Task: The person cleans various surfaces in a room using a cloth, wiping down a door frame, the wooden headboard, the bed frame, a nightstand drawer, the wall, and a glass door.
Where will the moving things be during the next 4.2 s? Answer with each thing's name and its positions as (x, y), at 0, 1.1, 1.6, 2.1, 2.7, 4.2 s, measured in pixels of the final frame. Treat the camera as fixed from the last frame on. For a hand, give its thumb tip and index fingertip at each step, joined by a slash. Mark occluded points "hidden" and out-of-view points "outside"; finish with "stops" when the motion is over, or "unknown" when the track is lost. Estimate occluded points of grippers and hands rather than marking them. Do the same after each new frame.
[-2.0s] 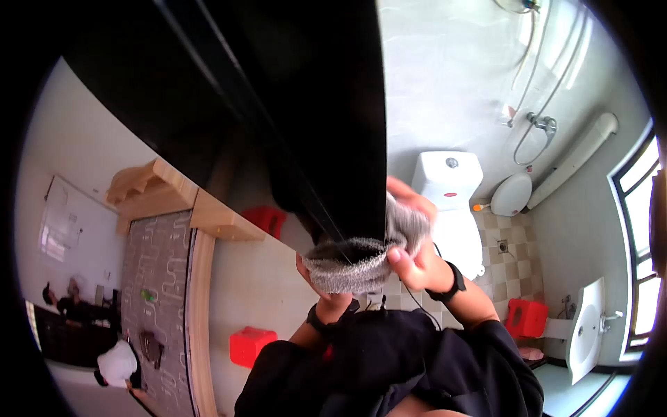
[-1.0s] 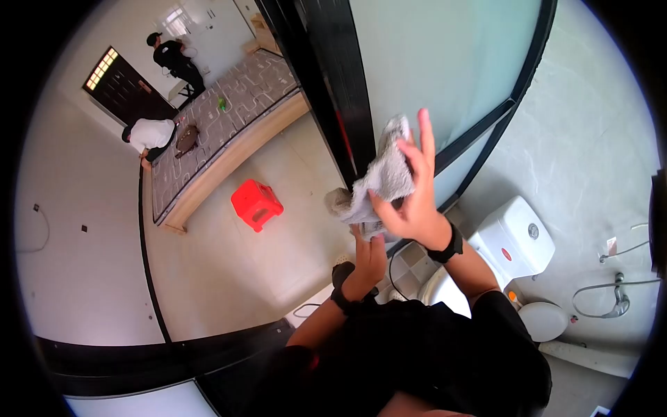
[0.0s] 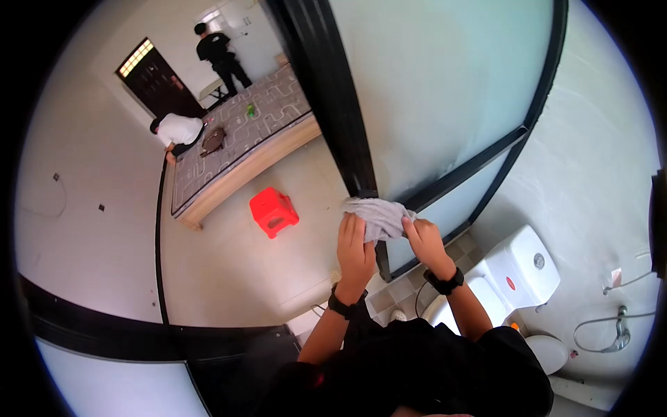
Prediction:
gray cleaning cloth: (379, 218) (385, 245) (389, 220) (388, 235) (388, 189) (401, 215)
left hand: (368, 234)/(364, 212) (313, 237)/(324, 223) (348, 204)/(350, 206) (368, 273)/(360, 275) (389, 209)/(353, 179) (398, 249)/(396, 226)
right hand: (402, 221)/(411, 234) (446, 226)/(434, 224) (420, 202)/(420, 201) (443, 215)/(440, 223) (381, 205)/(379, 184) (405, 206)/(416, 171)

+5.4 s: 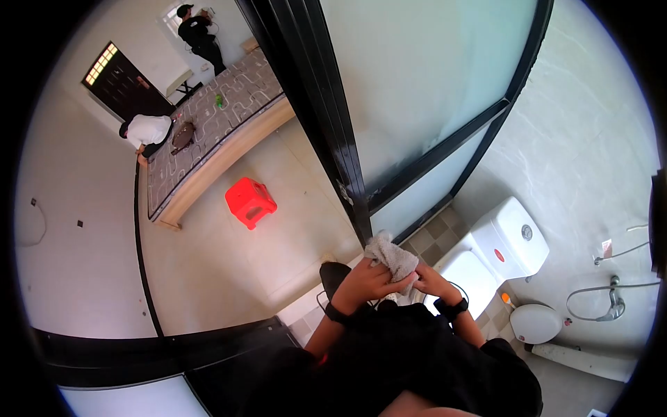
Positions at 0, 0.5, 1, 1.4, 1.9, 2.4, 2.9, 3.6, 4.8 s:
gray cleaning cloth: (393, 259) (371, 240) (367, 193) (389, 212) (289, 243) (217, 184) (215, 188) (259, 89) (306, 45)
left hand: (401, 273)/(408, 263) (396, 256)/(384, 234) (366, 189)/(355, 165) (350, 243)/(352, 225) (277, 276)/(269, 258) (212, 221)/(207, 201) (229, 201)/(234, 195) (237, 95)/(241, 101) (299, 41)/(300, 41)
right hand: (404, 281)/(399, 262) (379, 267)/(374, 246) (378, 169)/(370, 171) (349, 233)/(347, 207) (274, 246)/(262, 227) (209, 198)/(215, 191) (192, 167)/(194, 173) (282, 76)/(283, 79) (312, 48)/(316, 45)

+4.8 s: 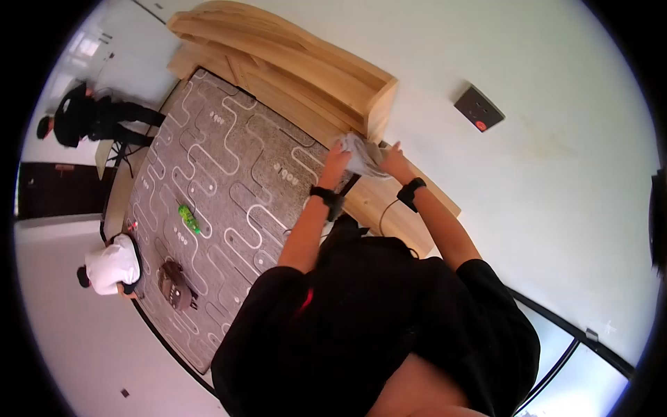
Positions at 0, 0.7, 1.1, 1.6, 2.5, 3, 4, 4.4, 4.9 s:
gray cleaning cloth: (363, 156) (357, 159) (343, 182) (361, 190) (331, 153) (289, 131) (291, 149) (291, 153) (286, 146)
wooden drop-down headboard door: (304, 113) (297, 116) (281, 141) (282, 143) (276, 136) stops
left hand: (347, 150)/(340, 135) (347, 154)/(356, 160) (332, 191)/(327, 182) (329, 184)/(316, 183) (305, 149)/(316, 135) (255, 135)/(259, 131) (276, 152)/(290, 140) (277, 146)/(288, 140) (275, 145)/(280, 141)
right hand: (379, 164)/(383, 153) (364, 161)/(369, 149) (343, 170)/(342, 171) (369, 191)/(373, 191) (390, 150)/(392, 140) (294, 180)/(303, 171) (290, 164)/(295, 145) (298, 157)/(300, 150) (294, 158)/(295, 151)

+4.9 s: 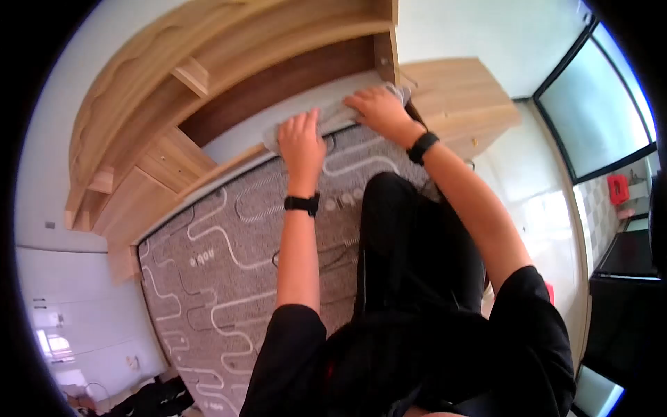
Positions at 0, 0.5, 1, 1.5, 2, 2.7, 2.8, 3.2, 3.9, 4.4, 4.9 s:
gray cleaning cloth: (333, 117) (333, 121) (343, 125) (306, 140) (388, 101) (362, 119) (360, 119) (406, 107) (380, 117) (320, 126) (318, 130)
left hand: (316, 135)/(321, 114) (321, 141)/(319, 117) (332, 140)/(323, 115) (289, 145)/(279, 129) (388, 114)/(379, 92) (351, 130)/(345, 109) (352, 129)/(345, 108) (406, 117)/(399, 91) (347, 111)/(369, 87) (287, 152)/(277, 133) (256, 158)/(261, 138)
right hand: (358, 121)/(352, 107) (358, 126)/(352, 107) (345, 134)/(350, 106) (302, 139)/(295, 129) (403, 109)/(403, 93) (364, 119)/(366, 110) (368, 121)/(362, 107) (426, 103)/(408, 91) (428, 130)/(413, 111) (378, 100)/(375, 93) (383, 110)/(379, 96)

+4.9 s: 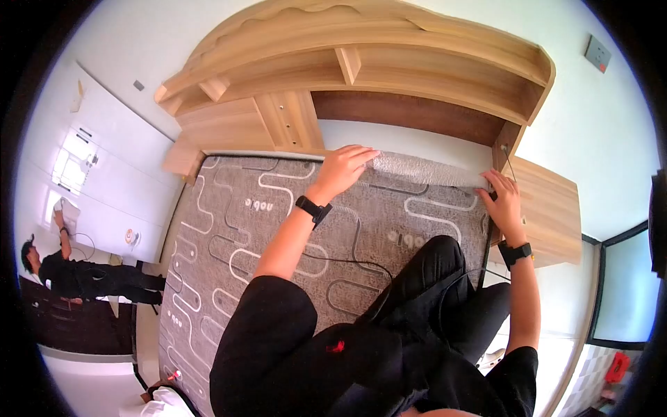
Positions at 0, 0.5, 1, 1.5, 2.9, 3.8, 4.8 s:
gray cleaning cloth: (425, 171) (435, 154) (400, 160) (448, 159) (421, 191) (430, 175) (365, 115)
wooden drop-down headboard door: (396, 164) (396, 164) (396, 164) (396, 164) (396, 164) (410, 167) (399, 165)
left hand: (364, 161)/(377, 149) (381, 156)/(386, 141) (394, 176)/(393, 150) (433, 175)/(437, 163) (418, 232)/(419, 213) (417, 159)/(417, 163) (376, 118)/(374, 113)
right hand: (483, 185)/(486, 172) (499, 177)/(492, 157) (402, 175)/(415, 157) (442, 172)/(455, 162) (422, 172)/(427, 161) (435, 156)/(438, 161) (356, 173)/(378, 128)

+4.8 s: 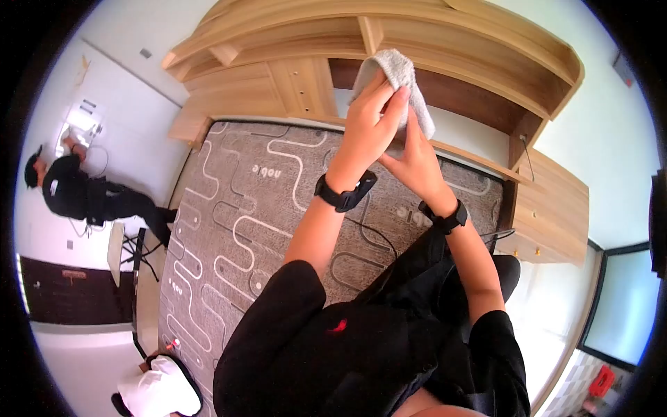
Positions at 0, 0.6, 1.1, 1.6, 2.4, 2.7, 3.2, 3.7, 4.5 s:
gray cleaning cloth: (396, 85) (404, 90) (460, 114) (407, 141) (483, 169) (473, 165) (429, 146) (437, 123) (429, 154)
wooden drop-down headboard door: (411, 140) (411, 140) (411, 140) (411, 140) (411, 140) (411, 140) (425, 129) (461, 100) (413, 154)
left hand: (410, 90)/(407, 84) (354, 9)/(358, 11) (358, 60)/(368, 63) (370, 124)/(359, 106) (463, 159)/(465, 155) (447, 154)/(442, 147) (400, 142)/(397, 129) (401, 122)/(400, 109) (401, 146)/(399, 128)
right hand: (379, 145)/(407, 101) (480, 123)/(480, 109) (496, 171)/(501, 159) (432, 152)/(443, 137) (500, 177)/(507, 166) (493, 174)/(501, 164) (443, 152)/(447, 149) (453, 122)/(456, 123) (459, 161)/(460, 146)

